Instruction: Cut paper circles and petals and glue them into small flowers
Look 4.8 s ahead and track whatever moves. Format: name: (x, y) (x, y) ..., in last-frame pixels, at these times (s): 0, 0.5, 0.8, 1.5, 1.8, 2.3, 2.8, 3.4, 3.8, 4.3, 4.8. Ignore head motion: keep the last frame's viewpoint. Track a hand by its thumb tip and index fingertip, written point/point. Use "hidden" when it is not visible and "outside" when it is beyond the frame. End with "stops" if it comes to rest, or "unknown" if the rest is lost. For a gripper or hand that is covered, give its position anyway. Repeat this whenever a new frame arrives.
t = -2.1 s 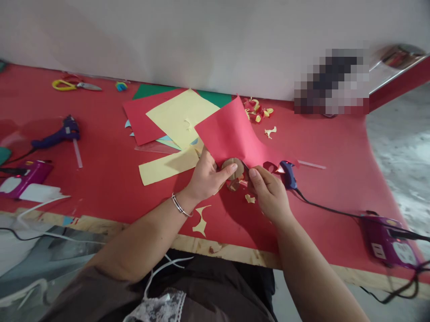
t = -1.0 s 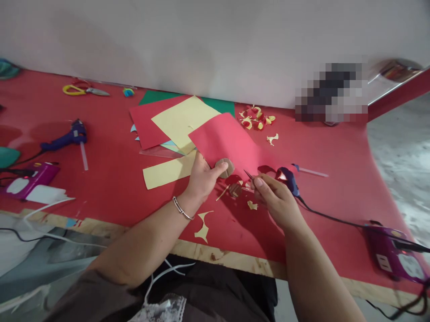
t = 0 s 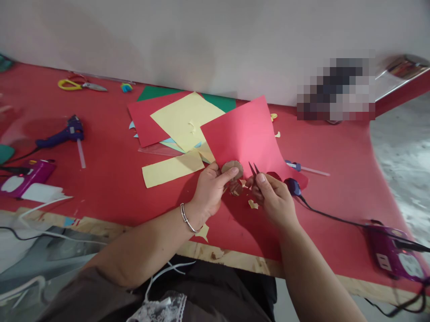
red paper sheet with cut edge: (243, 140) (244, 145) (243, 145) (257, 148) (260, 152) (262, 153) (264, 155) (268, 156) stops
larger cardboard disc: (232, 170) (235, 173) (235, 172) (239, 177) (239, 176) (239, 175) (241, 176) stops
left hand: (243, 168)/(231, 170) (247, 171)/(235, 172) (247, 170)/(236, 171) (253, 177)/(245, 178) (252, 176)/(245, 179) (253, 178)/(244, 172) (254, 179)/(248, 177) (254, 183)/(245, 179) (253, 185)/(246, 177) (253, 184)/(247, 178) (253, 186)/(250, 179)
right hand: (256, 173)/(251, 190) (253, 174)/(257, 195) (253, 175)/(254, 196) (255, 175)/(256, 197) (256, 176)/(258, 197) (256, 176)/(261, 197) stops

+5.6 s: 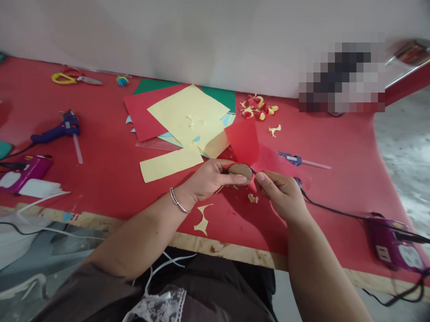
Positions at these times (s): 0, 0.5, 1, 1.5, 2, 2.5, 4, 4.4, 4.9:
larger cardboard disc: (241, 173) (239, 176) (238, 177) (236, 180) (235, 181) (236, 182) (245, 174) stops
small thread snips: (254, 172) (252, 175) (250, 176) (249, 179) (248, 179) (251, 173) (258, 173) stops
left hand: (254, 181)/(250, 182) (252, 186)/(248, 184) (247, 188)/(248, 184) (245, 192)/(243, 188) (244, 192)/(241, 191) (246, 196)/(244, 192) (258, 178)/(243, 182) stops
right hand: (255, 173)/(264, 194) (253, 175)/(263, 196) (251, 176)/(260, 198) (249, 179)/(255, 200) (248, 179)/(254, 200) (249, 178)/(256, 193) (260, 174)/(263, 193) stops

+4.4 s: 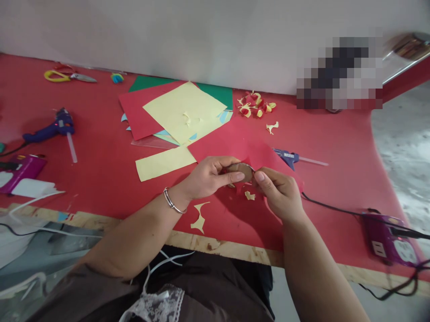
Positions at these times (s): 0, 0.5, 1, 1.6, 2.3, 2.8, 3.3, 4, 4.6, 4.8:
larger cardboard disc: (241, 172) (239, 172) (239, 171) (236, 172) (234, 173) (234, 174) (235, 174) (233, 175) (222, 151) (223, 152)
small thread snips: (253, 171) (253, 170) (253, 170) (251, 171) (249, 173) (249, 173) (249, 173) (247, 175) (238, 183) (236, 187)
left hand: (253, 176)/(240, 180) (251, 176)/(240, 179) (251, 177)/(244, 175) (247, 179)/(246, 174) (244, 180)/(243, 177) (245, 181)/(244, 177) (244, 181)/(243, 177) (241, 183)/(236, 183) (229, 150)/(214, 163) (230, 153)/(213, 166)
right hand: (255, 172)/(260, 191) (254, 171)/(261, 192) (255, 171)/(259, 192) (253, 172)/(262, 193) (251, 173)/(262, 195) (251, 174)/(262, 196) (251, 174)/(262, 196) (247, 175)/(262, 195) (231, 184)/(246, 191) (227, 189)/(243, 194)

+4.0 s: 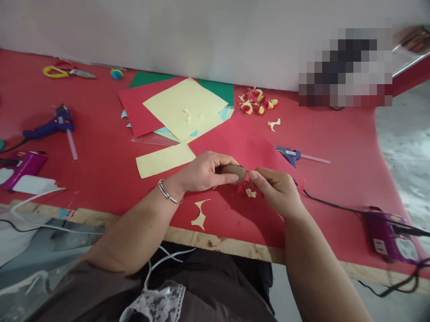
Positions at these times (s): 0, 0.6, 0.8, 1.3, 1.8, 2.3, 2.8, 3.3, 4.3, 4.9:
red paper sheet with cut edge: (246, 146) (248, 146) (248, 146) (248, 146) (246, 147) (247, 148) (221, 102) (236, 98) (228, 111) (233, 134)
larger cardboard disc: (234, 173) (223, 148) (224, 149) (216, 172) stops
smaller cardboard disc: hidden hidden hidden hidden (233, 179) (233, 179) (233, 179) (236, 181) (247, 168) (258, 157)
small thread snips: (248, 172) (239, 180) (237, 185) (241, 187) (261, 171) (263, 168) (249, 176) (244, 180) (261, 167) (273, 156)
left hand: (242, 180)/(237, 180) (231, 147)/(215, 160) (231, 149)/(214, 164) (222, 165)/(199, 177) (206, 147)/(203, 139) (213, 149)/(207, 145) (188, 116)/(183, 116) (201, 115)/(190, 120) (230, 136)/(224, 127) (240, 152)/(233, 152)
right hand: (249, 172)/(263, 192) (232, 182)/(247, 189) (228, 187)/(244, 192) (236, 189)/(251, 195) (253, 173)/(263, 181) (255, 169)/(265, 179) (239, 176)/(249, 178) (235, 182)/(247, 184) (250, 171)/(253, 172) (261, 161)/(260, 162)

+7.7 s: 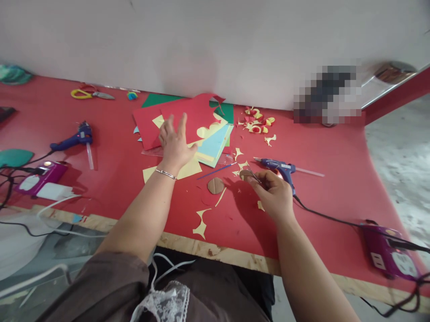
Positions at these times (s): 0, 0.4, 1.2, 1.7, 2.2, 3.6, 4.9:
red paper sheet with cut edge: (189, 115) (188, 109) (188, 104) (191, 100) (183, 109) stops
small thread snips: (256, 178) (253, 180) (254, 180) (254, 181) (254, 181) (267, 169) (256, 179)
scalloped yellow paper piece: hidden hidden hidden (193, 135) (195, 136) (230, 145) (241, 161)
left hand: (196, 147)/(186, 116) (200, 147)/(203, 126) (193, 140)/(200, 139) (185, 125)/(186, 127) (193, 148)/(195, 138) (230, 156)/(237, 156) (236, 164)/(228, 158)
right hand: (248, 177)/(252, 182) (245, 178)/(248, 183) (246, 178)/(249, 184) (246, 178)/(250, 185) (246, 178)/(250, 185) (256, 171)/(252, 174) (245, 179)/(245, 181)

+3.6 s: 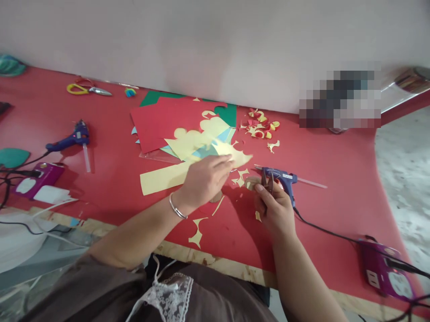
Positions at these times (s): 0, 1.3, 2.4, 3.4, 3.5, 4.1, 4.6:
smaller cardboard disc: (253, 184) (242, 191) (236, 189) (236, 185) (236, 185) (230, 174) (235, 180)
small thread snips: (267, 182) (256, 191) (250, 192) (255, 185) (254, 185) (245, 189) (247, 190)
scalloped yellow paper piece: (230, 155) (241, 173) (227, 166) (225, 166) (225, 165) (214, 155) (220, 163)
left hand: (229, 168)/(237, 166) (235, 177)/(227, 167) (238, 190)/(235, 181) (240, 184)/(234, 184) (238, 182)/(232, 185) (229, 173)/(226, 178) (236, 179)/(230, 177)
right hand: (256, 184)/(252, 185) (244, 192)/(244, 192) (240, 192)/(245, 200) (243, 185)/(247, 199) (243, 185)/(246, 199) (248, 183)/(243, 202) (250, 183)/(243, 205)

